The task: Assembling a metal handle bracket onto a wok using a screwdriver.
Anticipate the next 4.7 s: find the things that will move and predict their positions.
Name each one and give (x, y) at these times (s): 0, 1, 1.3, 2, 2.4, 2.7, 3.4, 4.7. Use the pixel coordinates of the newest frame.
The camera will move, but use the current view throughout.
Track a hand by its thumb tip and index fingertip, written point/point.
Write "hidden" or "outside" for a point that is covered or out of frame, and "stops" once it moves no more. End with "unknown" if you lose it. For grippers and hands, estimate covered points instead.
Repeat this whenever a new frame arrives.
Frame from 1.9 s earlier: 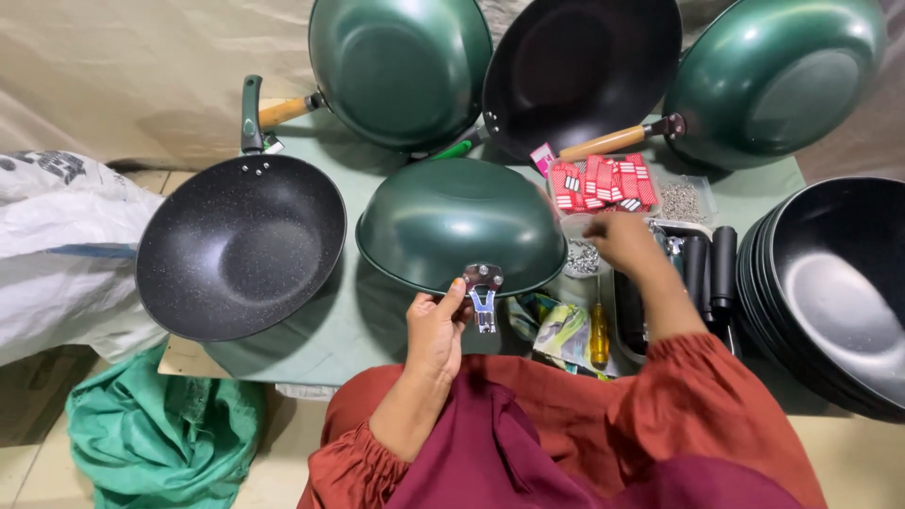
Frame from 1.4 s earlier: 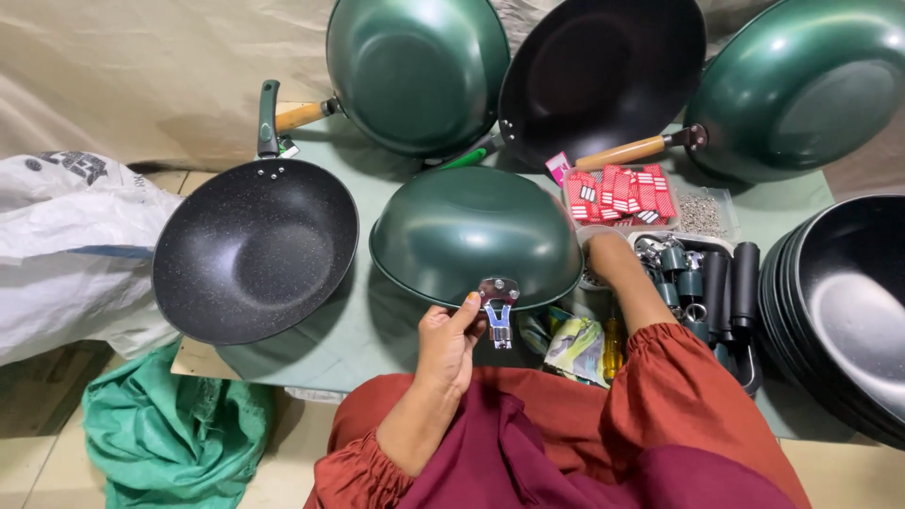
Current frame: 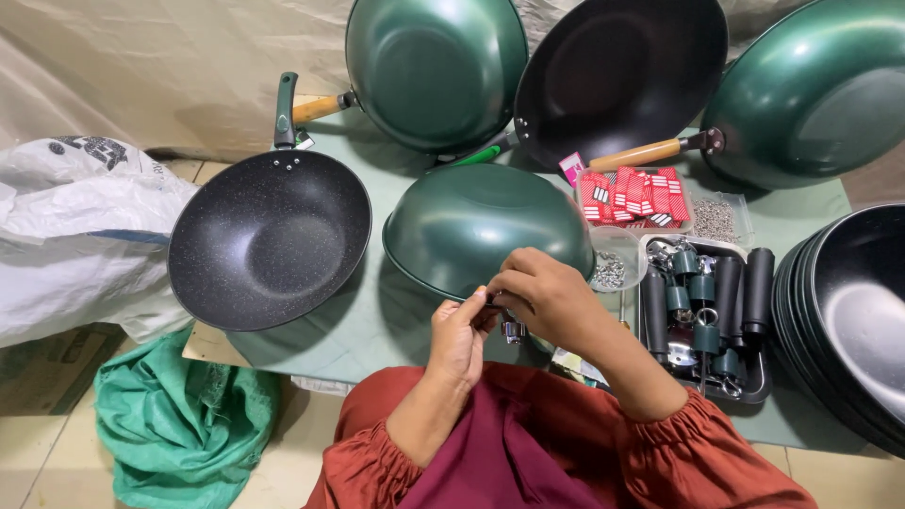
left hand: (484, 291)/(483, 295) (488, 292)/(488, 294) (487, 293)/(487, 294) (488, 292)/(486, 293) (487, 292)/(486, 292) (486, 292)/(484, 292) (465, 280)/(468, 306) (491, 293)/(485, 296)
right hand: (493, 293)/(497, 290) (494, 288)/(512, 299) (495, 286)/(510, 299) (496, 288)/(512, 291) (500, 287)/(508, 297) (499, 288)/(508, 297) (484, 310)/(492, 317) (504, 288)/(511, 289)

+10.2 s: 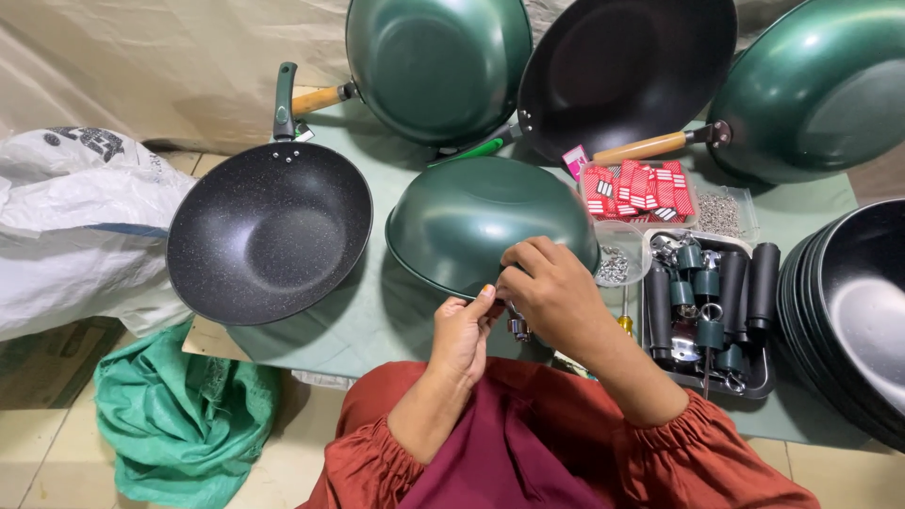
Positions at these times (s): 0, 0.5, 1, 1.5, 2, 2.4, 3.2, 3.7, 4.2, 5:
green wok with black interior and metal handle bracket: (492, 228) (492, 229) (492, 228) (488, 228) (489, 210) (502, 207) (484, 254) stops
yellow-handled screwdriver: (625, 322) (625, 322) (625, 322) (625, 322) (625, 322) (625, 322) (625, 322) (625, 322) (625, 322) (647, 353)
left hand: (491, 290)/(488, 289) (490, 290)/(487, 289) (486, 288)/(482, 288) (487, 285)/(485, 287) (513, 259)/(507, 259) (597, 200)/(578, 216) (569, 260)/(584, 242) (593, 279)/(604, 258) (639, 291)/(641, 277) (639, 307)/(629, 308)
right hand: (498, 280)/(512, 285) (504, 274)/(510, 288) (498, 272)/(507, 286) (564, 307)/(535, 229) (576, 260)/(570, 205) (588, 261)/(600, 206) (559, 293)/(566, 275) (573, 293)/(576, 290) (618, 304)/(613, 308) (612, 321)/(613, 321)

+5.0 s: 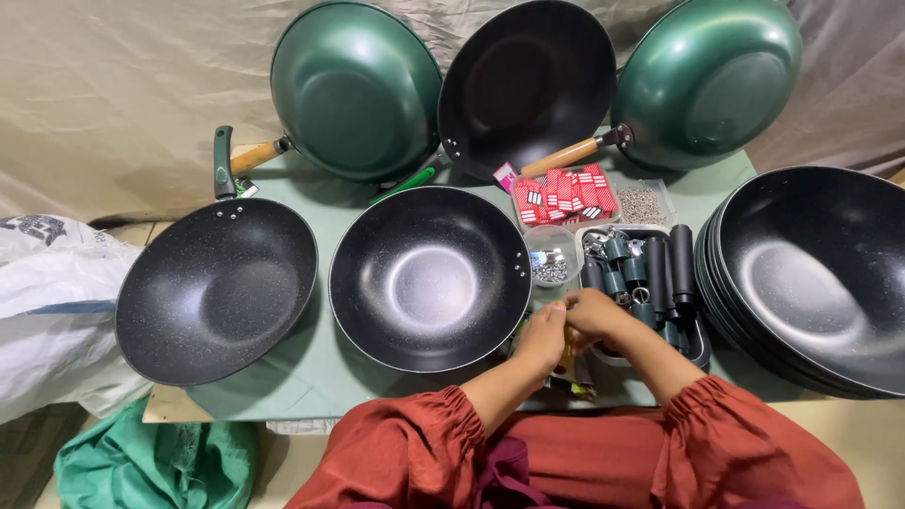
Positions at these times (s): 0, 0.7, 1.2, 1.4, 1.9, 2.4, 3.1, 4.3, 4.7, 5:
yellow-handled screwdriver: (567, 339) (511, 247) (476, 255) (472, 256) stops
left hand: (561, 299)/(561, 302) (508, 277)/(501, 269) (464, 280)/(460, 276) (462, 282)/(459, 276) (460, 280)/(457, 273) (460, 280)/(456, 271) (457, 277)/(448, 263) stops
right hand: (552, 317)/(555, 317) (542, 248)/(536, 230) (525, 243)/(525, 240) stops

